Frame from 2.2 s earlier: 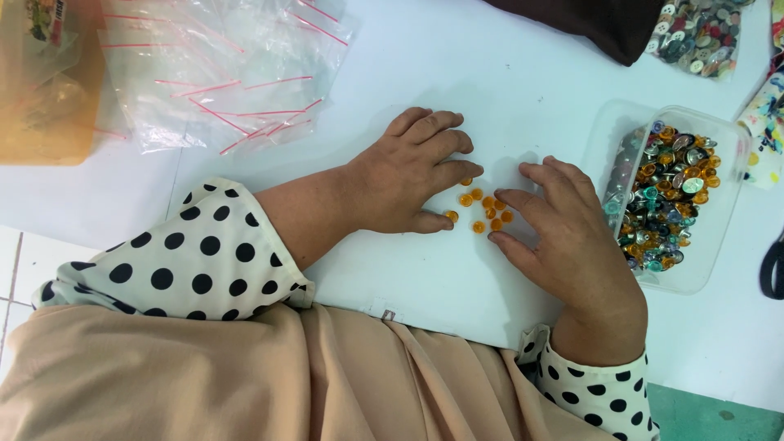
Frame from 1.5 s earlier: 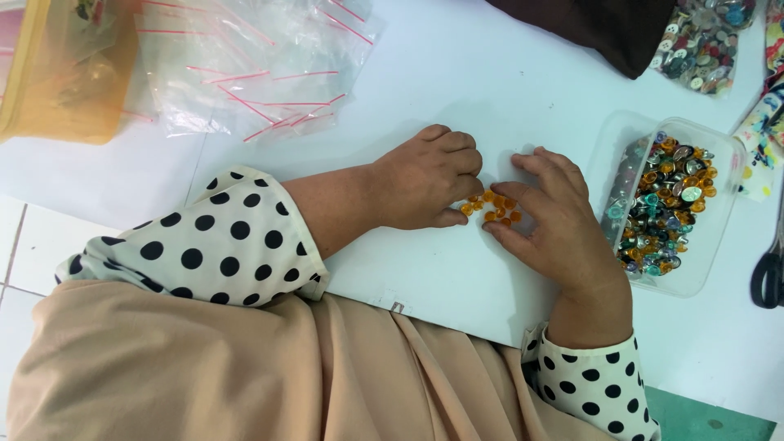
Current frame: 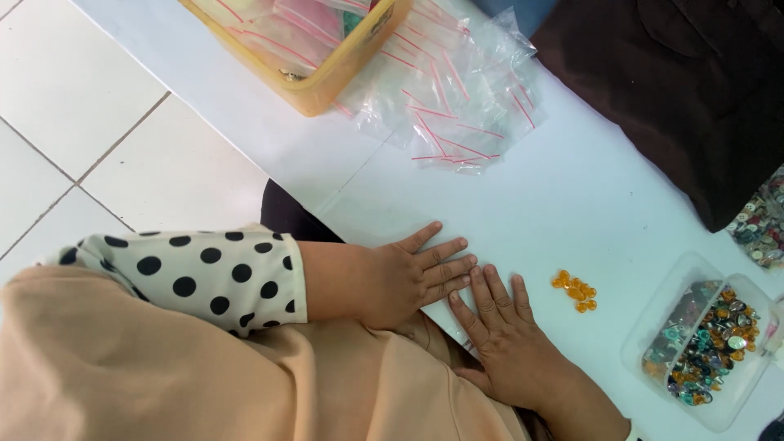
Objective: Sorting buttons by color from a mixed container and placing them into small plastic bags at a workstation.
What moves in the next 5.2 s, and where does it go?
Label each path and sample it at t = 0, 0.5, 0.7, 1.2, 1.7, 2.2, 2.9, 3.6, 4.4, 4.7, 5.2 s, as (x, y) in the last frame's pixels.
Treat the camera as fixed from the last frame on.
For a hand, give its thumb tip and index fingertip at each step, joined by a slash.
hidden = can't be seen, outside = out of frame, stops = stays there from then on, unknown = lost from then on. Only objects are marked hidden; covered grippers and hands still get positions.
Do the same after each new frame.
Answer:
small clear zip bag with red seal: hidden hidden hidden (441, 142) (480, 147) (639, 224) (635, 225) (621, 231) (617, 214) (614, 217) (609, 259)
left hand: (418, 314)/(466, 281) (414, 313)/(467, 278) (438, 306)/(473, 268) (440, 290)/(454, 265) (479, 209)/(493, 162) (634, 210)/(641, 215) (618, 249)/(684, 197) (606, 252)/(663, 210) (613, 244)/(647, 195) (609, 247)/(644, 201) (605, 285)/(645, 244)
right hand: (450, 368)/(449, 295) (465, 374)/(451, 291) (494, 297)/(476, 261) (430, 147)/(442, 135) (513, 149)/(502, 150) (656, 241)/(651, 232) (650, 231)/(647, 232) (641, 236)/(646, 228) (594, 294)/(581, 280) (594, 294)/(581, 287) (653, 271)/(676, 265)

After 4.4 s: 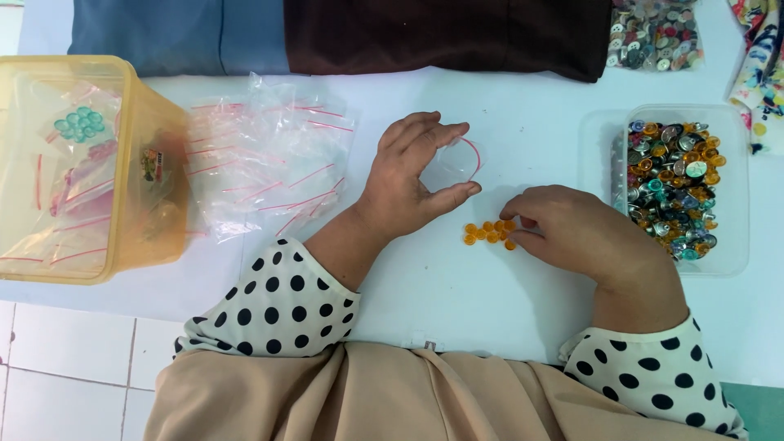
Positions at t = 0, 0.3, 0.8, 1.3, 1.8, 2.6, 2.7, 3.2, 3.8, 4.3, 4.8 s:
small clear zip bag with red seal: (454, 163) (456, 166) (482, 204) (459, 176) (453, 175) (425, 164) (438, 181) (442, 151) (479, 206) (446, 157) (447, 153)
left hand: (477, 187)/(461, 132) (477, 192)/(465, 137) (498, 227)/(499, 171) (483, 210)/(473, 145) (477, 195)/(471, 134) (427, 180)/(441, 124) (442, 200)/(458, 145) (448, 161)/(454, 116) (493, 242)/(500, 177) (463, 189)/(456, 123) (463, 177)/(456, 121)
right hand: (513, 232)/(501, 223) (518, 229)/(507, 228) (503, 200)/(507, 188) (510, 251)/(500, 222) (515, 244)/(513, 239) (498, 229)/(492, 208) (503, 226)/(492, 209) (492, 241)/(485, 226) (537, 207)/(540, 198) (509, 179)/(501, 159) (500, 246)/(495, 242)

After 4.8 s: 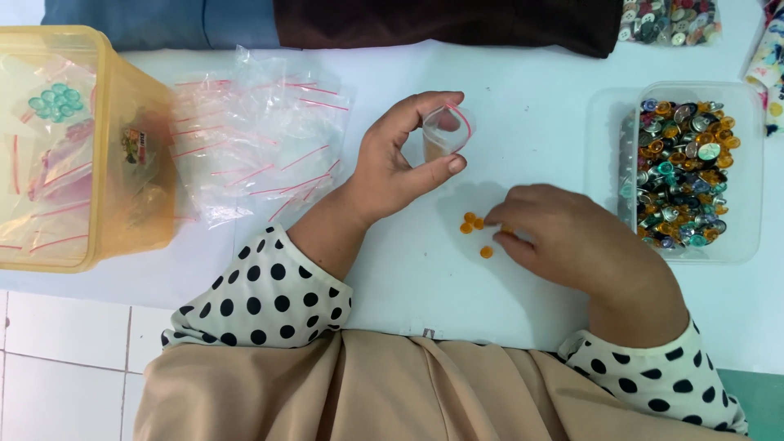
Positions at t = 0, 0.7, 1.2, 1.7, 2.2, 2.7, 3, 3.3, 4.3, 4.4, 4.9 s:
small clear zip bag with red seal: (445, 134) (480, 198) (438, 156) (455, 157) (454, 142) (443, 140) (511, 138) (518, 170) (531, 16) (564, 4) outside
bunch of orange buttons: (472, 223) (451, 210) (433, 199) (436, 174) (436, 179) (437, 186) (480, 126) (472, 171) (521, 108) (537, 91) (535, 65)
left hand: (462, 159)/(455, 98) (494, 228)/(506, 168) (443, 175)/(461, 121) (474, 190)/(474, 122) (471, 179)/(467, 115) (457, 173)/(473, 90) (528, 237)/(592, 49) (546, 246)/(606, 116) (522, 77)/outside (540, 101)/outside (534, 92)/outside
right hand: (501, 232)/(495, 228) (495, 214)/(505, 204) (469, 227)/(452, 218) (494, 192)/(488, 193) (519, 185)/(507, 182) (474, 236)/(473, 238) (676, 268)/(650, 225) (760, 254)/(748, 231) (537, 78)/(554, 83) (571, 63)/(573, 57) (537, 101)/(580, 8)

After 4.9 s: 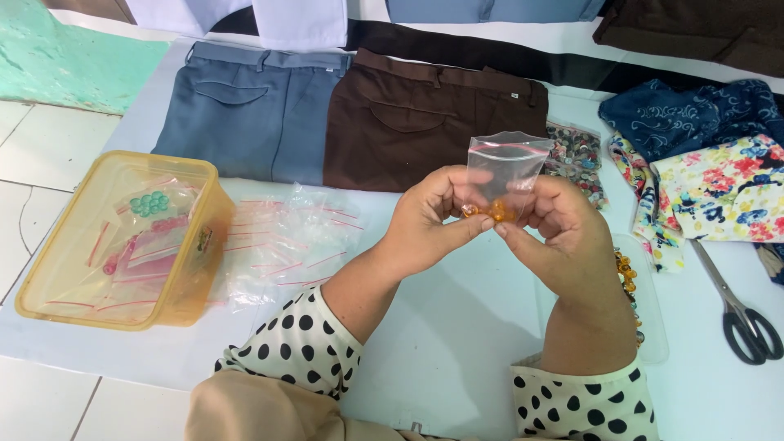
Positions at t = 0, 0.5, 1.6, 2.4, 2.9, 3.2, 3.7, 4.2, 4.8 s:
small clear zip bag with red seal: (502, 179) (508, 185) (498, 188) (495, 182) (503, 188) (509, 187) (506, 184) (501, 191) (494, 208)
bunch of orange buttons: (492, 212) (492, 215) (486, 217) (486, 211) (484, 216) (490, 213) (489, 217) (483, 219) (483, 234)
left hand: (492, 224)/(489, 179) (492, 227)/(494, 186) (496, 227)/(494, 189) (489, 216)/(484, 183) (493, 222)/(492, 191) (483, 209)/(488, 184) (480, 211)/(482, 186) (473, 200)/(476, 191) (470, 199)/(471, 188)
right hand: (494, 229)/(510, 189) (497, 225)/(510, 194) (492, 225)/(501, 199) (502, 213)/(511, 191) (492, 219)/(504, 195) (496, 211)/(506, 194) (496, 208)/(505, 193) (500, 209)/(504, 201) (506, 210)/(510, 199)

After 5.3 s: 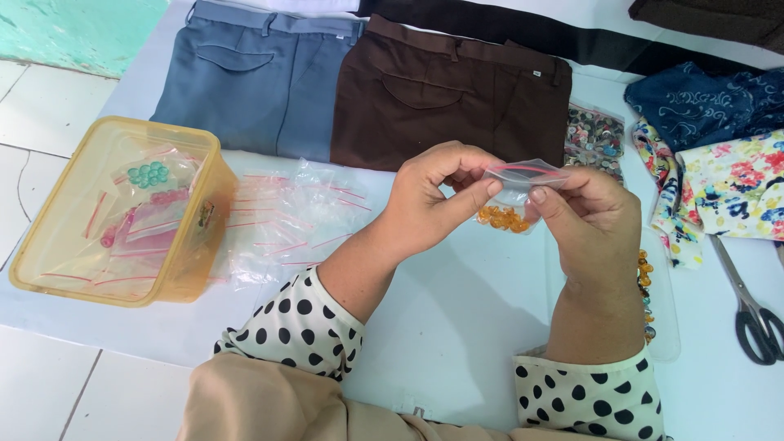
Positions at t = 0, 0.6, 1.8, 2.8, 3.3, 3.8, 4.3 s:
small clear zip bag with red seal: (517, 195) (504, 200) (146, 265) (117, 227) hidden hidden hidden
bunch of orange buttons: (502, 219) (487, 219) (165, 288) (130, 217) hidden hidden hidden
left hand: (499, 181)/(503, 167) (494, 179)/(499, 179) (81, 292)/(98, 274) (403, 373)/(417, 360) (596, 271)/(608, 257) (588, 252)/(581, 253) (605, 298)/(598, 299)
right hand: (536, 192)/(537, 183) (538, 185)/(541, 182) (191, 239)/(191, 237) (444, 347)/(441, 332) (651, 252)/(636, 238) (626, 275)/(595, 259) (653, 279)/(630, 267)

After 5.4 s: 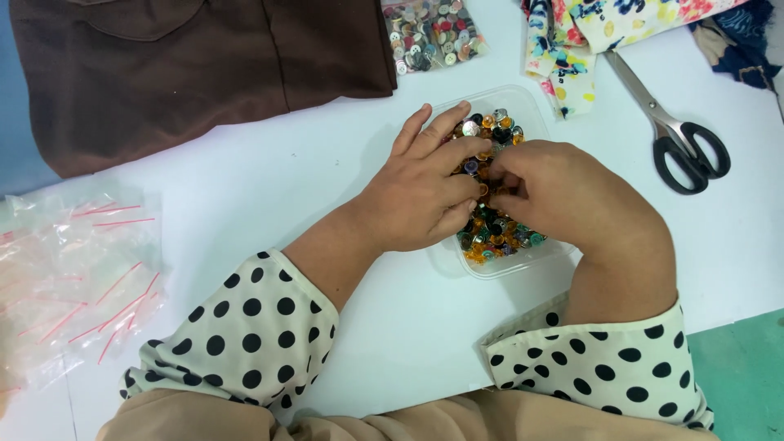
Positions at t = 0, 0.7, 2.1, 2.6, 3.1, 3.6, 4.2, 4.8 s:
black button: hidden hidden hidden hidden hidden (442, 219) (343, 258) (340, 259)
left hand: (473, 193)/(471, 201) (483, 240)/(494, 232) (360, 294)/(355, 272) (464, 232)/(462, 224) (483, 219)/(482, 206) (435, 225)/(437, 211) (339, 264)/(341, 254) (336, 265)/(337, 257)
right hand: (499, 195)/(503, 188) (532, 216)/(519, 224) (394, 271)/(398, 277) (502, 183)/(502, 175) (504, 176)/(513, 186) (505, 163)/(510, 172) (492, 176)/(476, 163) (489, 174)/(482, 162)

